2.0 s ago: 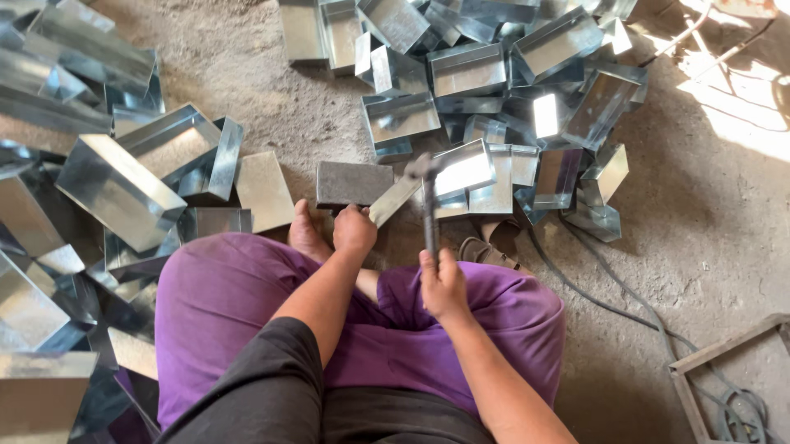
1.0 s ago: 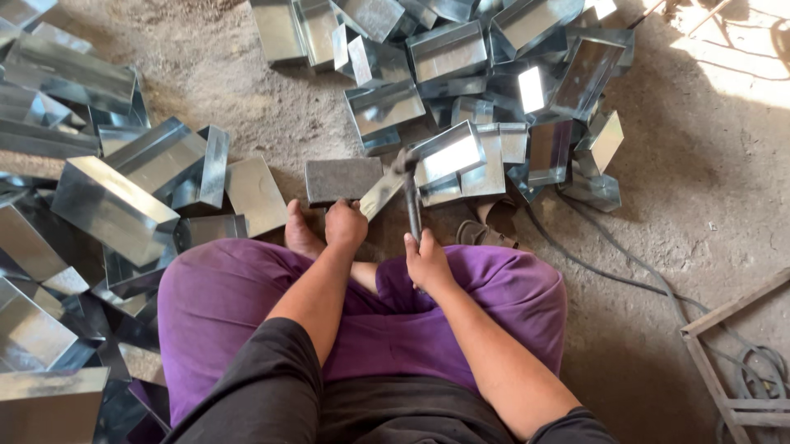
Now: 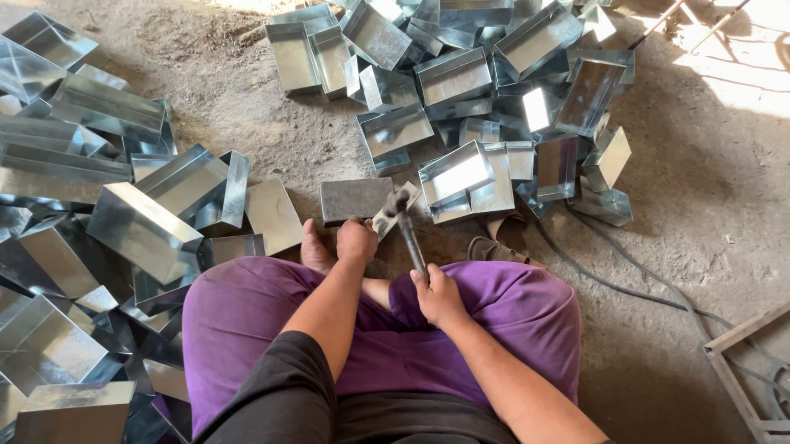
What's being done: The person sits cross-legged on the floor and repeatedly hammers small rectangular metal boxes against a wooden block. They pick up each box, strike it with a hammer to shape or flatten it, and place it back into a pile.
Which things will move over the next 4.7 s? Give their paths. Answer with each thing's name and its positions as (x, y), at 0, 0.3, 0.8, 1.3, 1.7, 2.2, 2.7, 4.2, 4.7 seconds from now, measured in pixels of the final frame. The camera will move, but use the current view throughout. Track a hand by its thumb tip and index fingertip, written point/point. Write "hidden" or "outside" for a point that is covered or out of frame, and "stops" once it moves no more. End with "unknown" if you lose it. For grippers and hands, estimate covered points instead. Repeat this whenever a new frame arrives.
ball-peen hammer: (410, 238) (424, 230) (468, 226) (454, 208) (450, 213) (502, 210) (503, 202) (406, 232) (420, 233)
shallow rectangular metal box: (393, 212) (394, 216) (391, 216) (391, 221) (391, 218) (396, 206) (353, 198) (339, 199) (346, 213)
left hand: (370, 219)/(366, 222) (373, 224)/(367, 227) (373, 229)/(367, 231) (372, 230)/(365, 233) (372, 232)/(367, 236) (376, 210)/(377, 216) (331, 226)/(333, 225) (338, 233)/(331, 167) (340, 198)/(332, 186)
right hand: (413, 270)/(425, 278) (421, 257)/(426, 270) (454, 243)/(449, 253) (445, 235)/(450, 239) (442, 237)/(444, 251) (471, 233)/(477, 239) (468, 237)/(469, 241) (417, 260)/(432, 263) (426, 262)/(438, 271)

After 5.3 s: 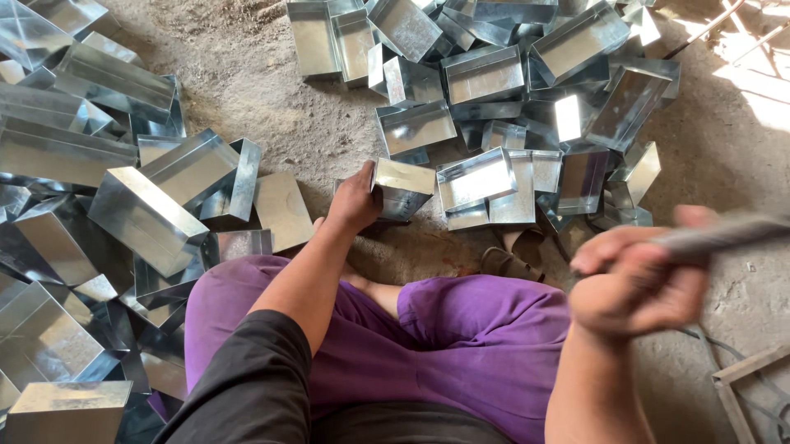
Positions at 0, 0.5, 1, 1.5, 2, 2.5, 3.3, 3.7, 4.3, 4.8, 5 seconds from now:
ball-peen hammer: (728, 234) (429, 162) (549, 196) (461, 211) (457, 208) (462, 207) (571, 180) (551, 127) (621, 101) (487, 128) (419, 169)
shallow rectangular metal box: (401, 191) (401, 187) (373, 191) (369, 205) (368, 192) (358, 199) (396, 194) stops
left hand: (376, 188)/(373, 162) (376, 188)/(371, 161) (365, 183)/(376, 178) (361, 183)/(371, 176) (380, 186)/(356, 157) (337, 209)/(343, 156) (371, 183)/(363, 163) (373, 183)/(367, 164) stops
right hand: (653, 257)/(674, 215) (443, 220)/(446, 201) (508, 241)/(518, 224) (462, 247)/(467, 243) (461, 250)/(465, 242) (466, 250)/(470, 239) (547, 246)/(542, 239) (510, 199)/(532, 188) (549, 210)/(565, 171) (482, 210)/(488, 185) (438, 215)/(442, 189)

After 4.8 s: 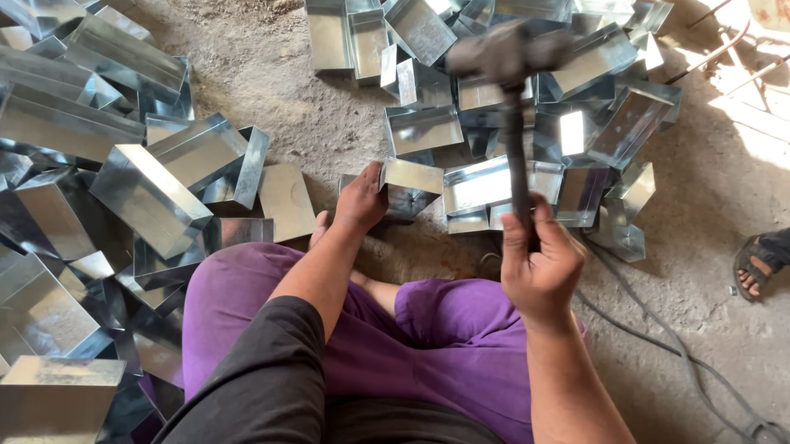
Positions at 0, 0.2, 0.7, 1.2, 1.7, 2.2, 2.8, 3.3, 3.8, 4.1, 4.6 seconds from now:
ball-peen hammer: (516, 142) (441, 175) (431, 185) (447, 196) (480, 216) (476, 220) (425, 227) (428, 225) (433, 232) (440, 236) (514, 207)
shallow rectangular metal box: (411, 190) (406, 193) (404, 192) (404, 190) (396, 198) (359, 187) (353, 178) (352, 174) (362, 193) (369, 201) (345, 211)
left hand: (381, 185)/(379, 173) (381, 184)/(379, 170) (378, 184)/(378, 172) (378, 181)/(374, 165) (377, 184)/(371, 174) (366, 180)/(329, 132) (335, 182)/(319, 163) (336, 181)/(309, 152) (342, 206)/(350, 192) (361, 231)/(384, 176) (363, 204)/(331, 160)
right hand: (504, 220)/(510, 197) (455, 221)/(461, 197) (452, 231)/(463, 207) (454, 244)/(457, 234) (465, 250)/(465, 244) (465, 256)/(469, 242) (437, 254)/(443, 236) (436, 258)/(441, 253) (433, 258)/(441, 261) (436, 258)/(436, 267) (501, 243)/(491, 256)

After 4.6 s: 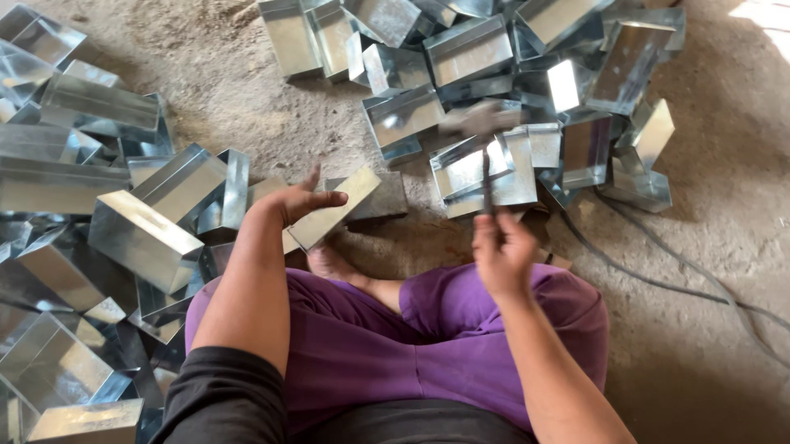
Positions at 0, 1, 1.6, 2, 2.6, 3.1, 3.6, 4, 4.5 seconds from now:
ball-peen hammer: (486, 173) (432, 195) (416, 207) (435, 187) (402, 204) (404, 216) (420, 207) (412, 205) (413, 203)
shallow rectangular metal box: (333, 210) (338, 203) (344, 184) (353, 191) (353, 164) (344, 171) (330, 197) (324, 204) (319, 203)
left hand: (344, 200)/(312, 163) (351, 221)/(325, 161) (353, 220)/(334, 155) (335, 204)/(330, 149) (315, 173)/(320, 157) (314, 179)/(313, 165) (313, 192)/(304, 187) (308, 198)/(296, 195) (306, 195)/(294, 196)
right hand: (477, 213)/(475, 228) (443, 222)/(449, 218) (428, 225)/(438, 223) (443, 213)/(444, 221) (412, 230)/(420, 217) (414, 234)/(424, 232) (426, 234)/(431, 230) (434, 233)/(434, 210) (429, 236)/(433, 213)

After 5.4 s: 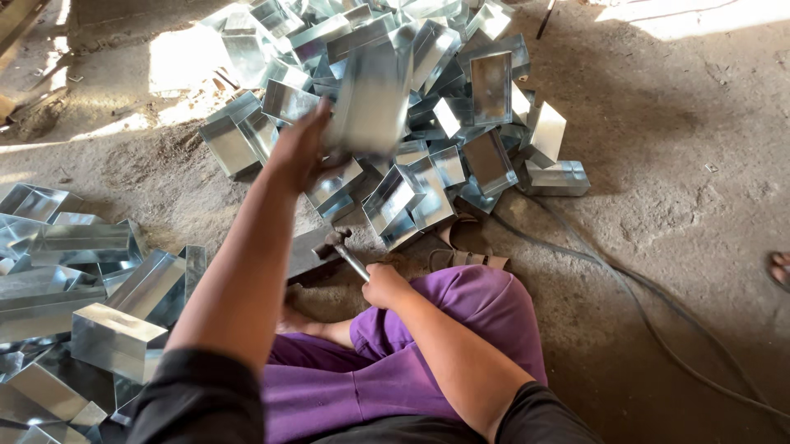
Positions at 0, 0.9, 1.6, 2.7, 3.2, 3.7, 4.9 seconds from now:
ball-peen hammer: (352, 260) (382, 258) (385, 267) (328, 253) (337, 245) (435, 210) (325, 250)
shallow rectangular metal box: (370, 99) (424, 71) stops
shallow rectangular metal box: (117, 342) (117, 342) (149, 272) (260, 246) (263, 246) (279, 225) (253, 270)
left hand: (318, 111)/(330, 120) (158, 355)/(138, 359) (189, 287)/(186, 291) (288, 277)/(258, 222) (289, 275)/(254, 224) (311, 255)/(262, 212) (271, 258)/(273, 275)
right hand: (367, 285)/(370, 280) (380, 270)/(386, 272) (383, 279)/(380, 275) (339, 264)/(340, 247) (345, 263)/(347, 247) (404, 227)/(417, 195) (332, 261)/(335, 250)

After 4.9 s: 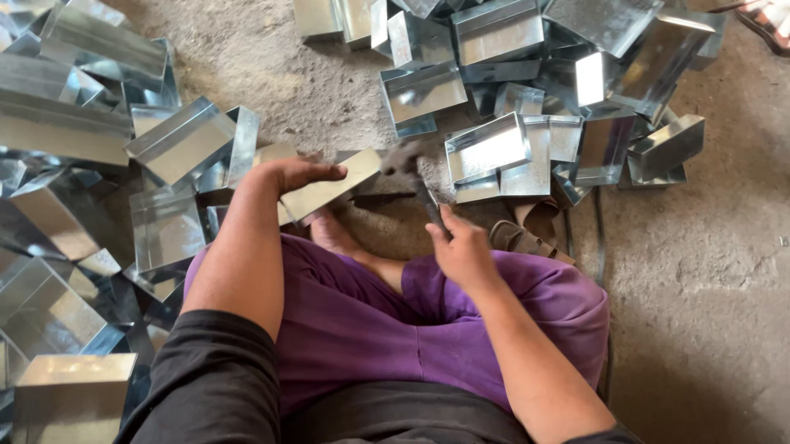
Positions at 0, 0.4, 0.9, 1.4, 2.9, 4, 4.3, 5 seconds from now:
ball-peen hammer: (427, 200) (437, 197) (439, 214) (452, 212) (444, 149) (424, 202) (412, 200) (456, 194)
shallow rectangular metal box: (328, 186) (336, 191) (349, 181) (369, 159) (393, 162) (351, 157) (349, 155) (372, 154)
left hand: (344, 177)/(331, 192) (346, 181)/(323, 175) (363, 183)/(329, 133) (342, 155)/(337, 136) (370, 170)/(356, 139) (322, 148)/(320, 148) (325, 149)/(321, 148) (350, 154)/(344, 128)
right hand: (433, 216)/(438, 205) (437, 223)/(445, 208) (438, 233)/(444, 238) (448, 235)/(455, 229) (448, 188)/(461, 163) (429, 224)/(431, 201) (420, 227)/(426, 204) (458, 220)/(469, 200)

